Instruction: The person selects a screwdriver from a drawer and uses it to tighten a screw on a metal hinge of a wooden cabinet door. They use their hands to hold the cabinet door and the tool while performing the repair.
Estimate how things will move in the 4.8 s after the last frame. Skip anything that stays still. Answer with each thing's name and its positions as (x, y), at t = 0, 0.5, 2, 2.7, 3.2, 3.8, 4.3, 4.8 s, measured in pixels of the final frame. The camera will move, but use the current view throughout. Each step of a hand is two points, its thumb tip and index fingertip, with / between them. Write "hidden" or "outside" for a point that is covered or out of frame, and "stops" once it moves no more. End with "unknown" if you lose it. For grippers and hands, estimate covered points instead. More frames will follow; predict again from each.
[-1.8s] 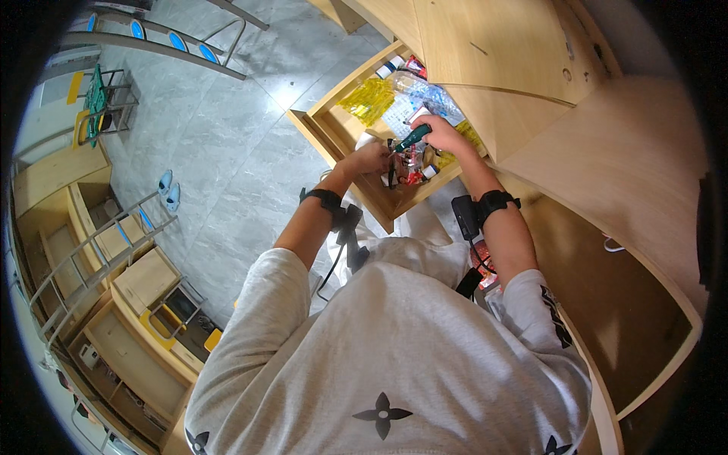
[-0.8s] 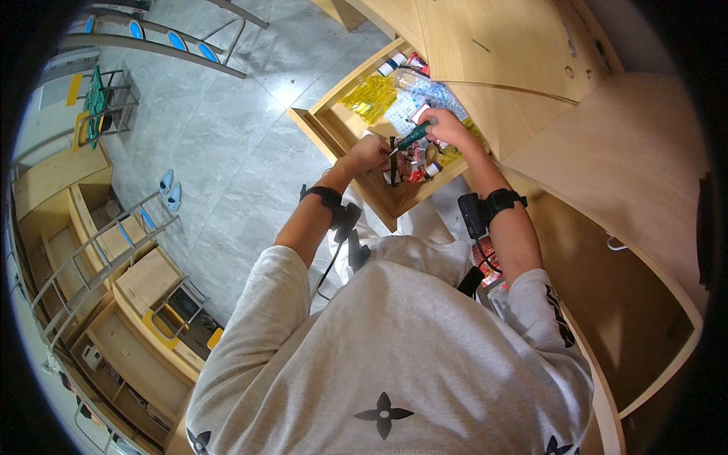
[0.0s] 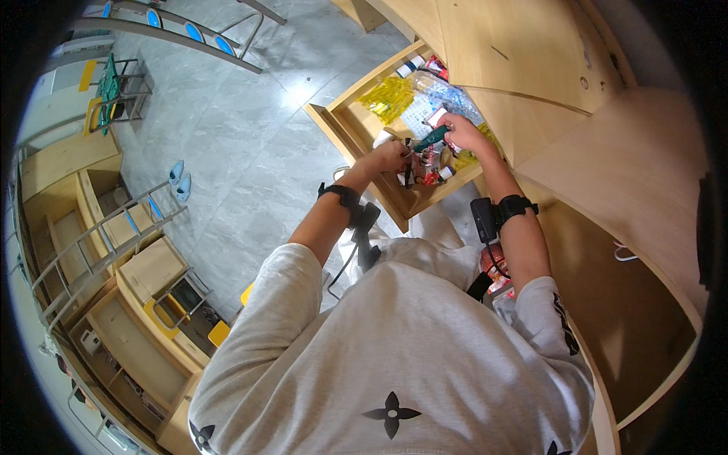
right hand: (445, 133)/(440, 126) (435, 125)/(445, 133) (437, 132)/(435, 126) (439, 134)/(440, 129) (432, 122)/(439, 129) stops

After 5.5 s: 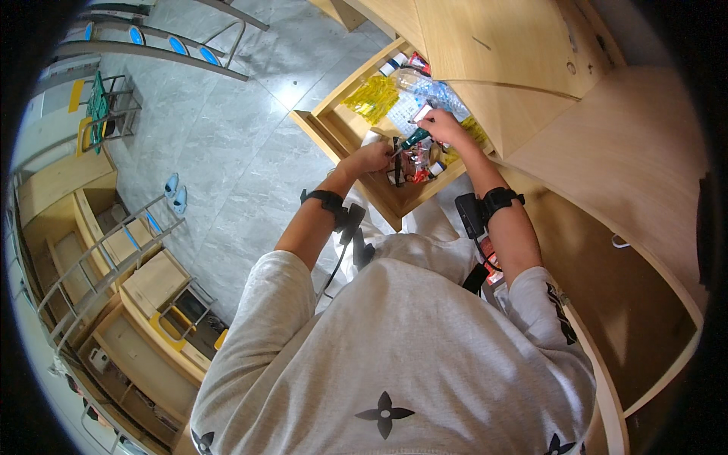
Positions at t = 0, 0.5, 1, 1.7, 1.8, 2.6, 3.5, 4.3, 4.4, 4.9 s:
green-handled screwdriver: (409, 141) (412, 143) (416, 136) (419, 131) (418, 131) (429, 146) (413, 179) (413, 168) (413, 160) (486, 169)
wooden drawer with assorted items: (390, 129) (390, 129) (390, 129) (390, 129) (390, 129) (390, 129) (390, 129) (388, 135) (386, 136) (421, 114)
silver metal drawer handle: hidden hidden (357, 166) (347, 167) (345, 167) (345, 177) (343, 180) (338, 167) (341, 165) (392, 93)
left hand: (393, 158)/(391, 158) (318, 162)/(318, 155) (362, 174)/(363, 168) (358, 175)/(360, 173) (358, 177)/(360, 174) (360, 187)/(359, 186) (358, 190)/(355, 188) (354, 183)/(352, 180) (356, 181)/(354, 177) (411, 116)/(409, 109)
right hand: (419, 122)/(424, 124) (421, 117)/(435, 123) (428, 115)/(423, 115) (425, 107)/(430, 107) (424, 106)/(429, 106) (393, 129)/(398, 129) (381, 162)/(385, 167) (390, 146)/(397, 152) (392, 137)/(401, 143) (461, 122)/(467, 135)

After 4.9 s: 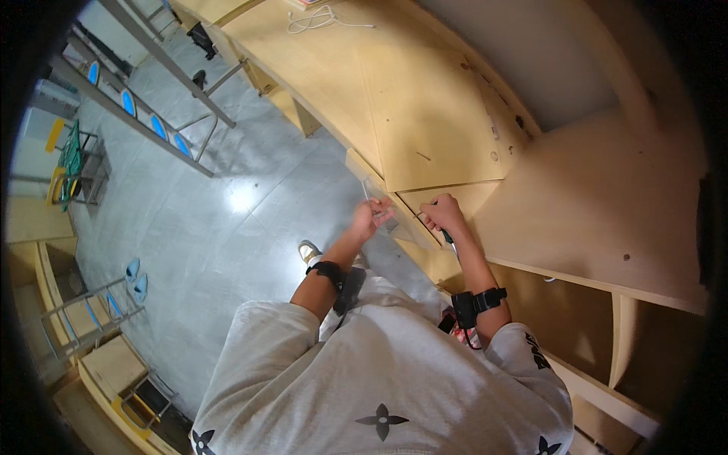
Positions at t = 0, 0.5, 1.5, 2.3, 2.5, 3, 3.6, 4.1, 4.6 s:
green-handled screwdriver: (448, 239) (449, 238) (429, 208) (397, 206) (404, 198) (401, 194) (400, 196) (403, 195) (409, 192)
silver metal drawer handle: (365, 189) (374, 174) (427, 141) (433, 144) (440, 132) (486, 101) (501, 112) (508, 100) (507, 95)
left hand: (381, 207)/(379, 202) (393, 189)/(396, 186) (407, 156)/(405, 150) (415, 150)/(419, 150) (422, 140)/(427, 143) (476, 103)/(480, 102) (486, 107)/(491, 105) (495, 101)/(492, 101) (481, 104)/(481, 105)
right hand: (425, 206)/(430, 215) (429, 198)/(431, 205) (435, 175)/(432, 180) (420, 180)/(413, 182) (414, 167)/(413, 171) (416, 171)/(408, 178) (421, 173)/(416, 174) (420, 173)/(418, 175) (424, 171)/(423, 171)

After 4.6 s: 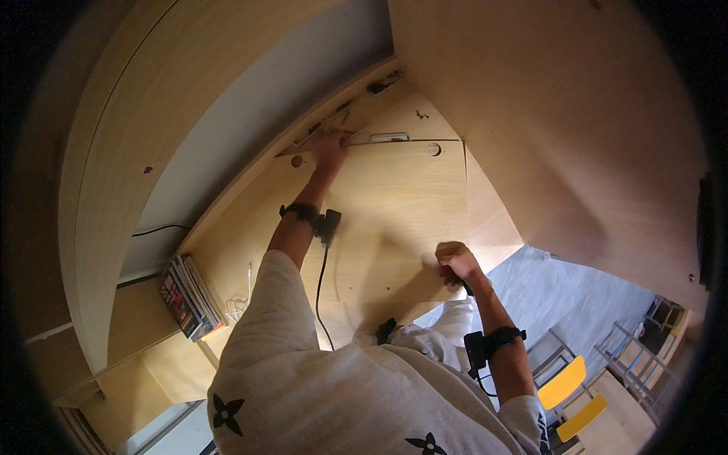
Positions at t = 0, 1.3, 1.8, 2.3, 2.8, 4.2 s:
green-handled screwdriver: (466, 288) (469, 288) (468, 283) (510, 313) (525, 369) (486, 426)
left hand: (347, 138)/(346, 135) (329, 143)/(321, 148) (351, 256)/(346, 248) (315, 321)/(304, 311) (367, 386)/(367, 383) (386, 426)/(387, 425)
right hand: (445, 259)/(445, 261) (444, 258)/(446, 260) (444, 253)/(447, 257) (487, 290)/(490, 296) (508, 356)/(511, 360) (478, 427)/(484, 426)

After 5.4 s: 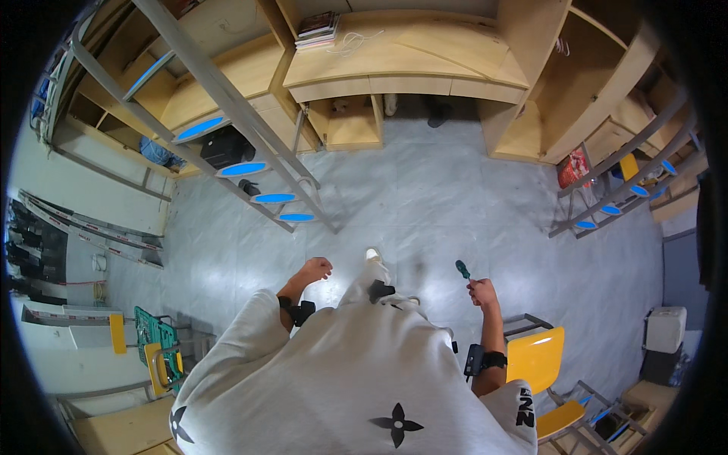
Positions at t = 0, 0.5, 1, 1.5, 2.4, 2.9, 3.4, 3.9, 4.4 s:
green-handled screwdriver: (466, 275) (444, 255) (481, 273) (462, 249) (505, 227) (533, 249) (533, 244) (573, 276) (576, 347)
left hand: (329, 268)/(330, 269) (328, 280)/(328, 283) (327, 288)/(328, 294) (370, 213)/(383, 220) (534, 184)/(522, 195) (579, 224)/(556, 223) (579, 223)/(559, 219) (624, 254)/(616, 277) (611, 353)/(599, 348)
right hand: (470, 282)/(467, 287) (464, 276)/(463, 284) (468, 283)/(469, 290) (461, 281)/(455, 286) (493, 235)/(484, 252) (509, 250)/(503, 265) (519, 242)/(507, 253) (572, 275)/(562, 281) (568, 338)/(557, 341)

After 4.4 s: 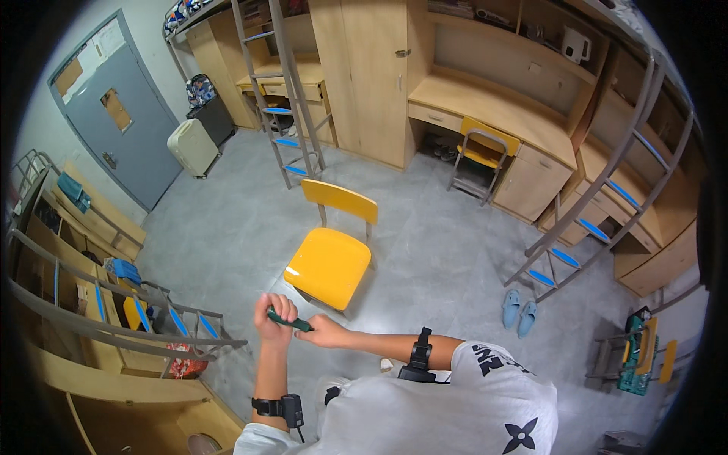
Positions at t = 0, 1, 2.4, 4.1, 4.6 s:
green-handled screwdriver: (298, 324) (231, 251) (466, 168) (434, 95) (442, 80)
left hand: (262, 291)/(275, 312) (200, 224)/(208, 234) (465, 118)/(487, 134) (424, 65)/(436, 69) (445, 75)/(444, 76)
right hand: (301, 334)/(313, 335) (230, 260)/(242, 266) (464, 168)/(465, 176) (433, 95)/(436, 101) (439, 87)/(436, 89)

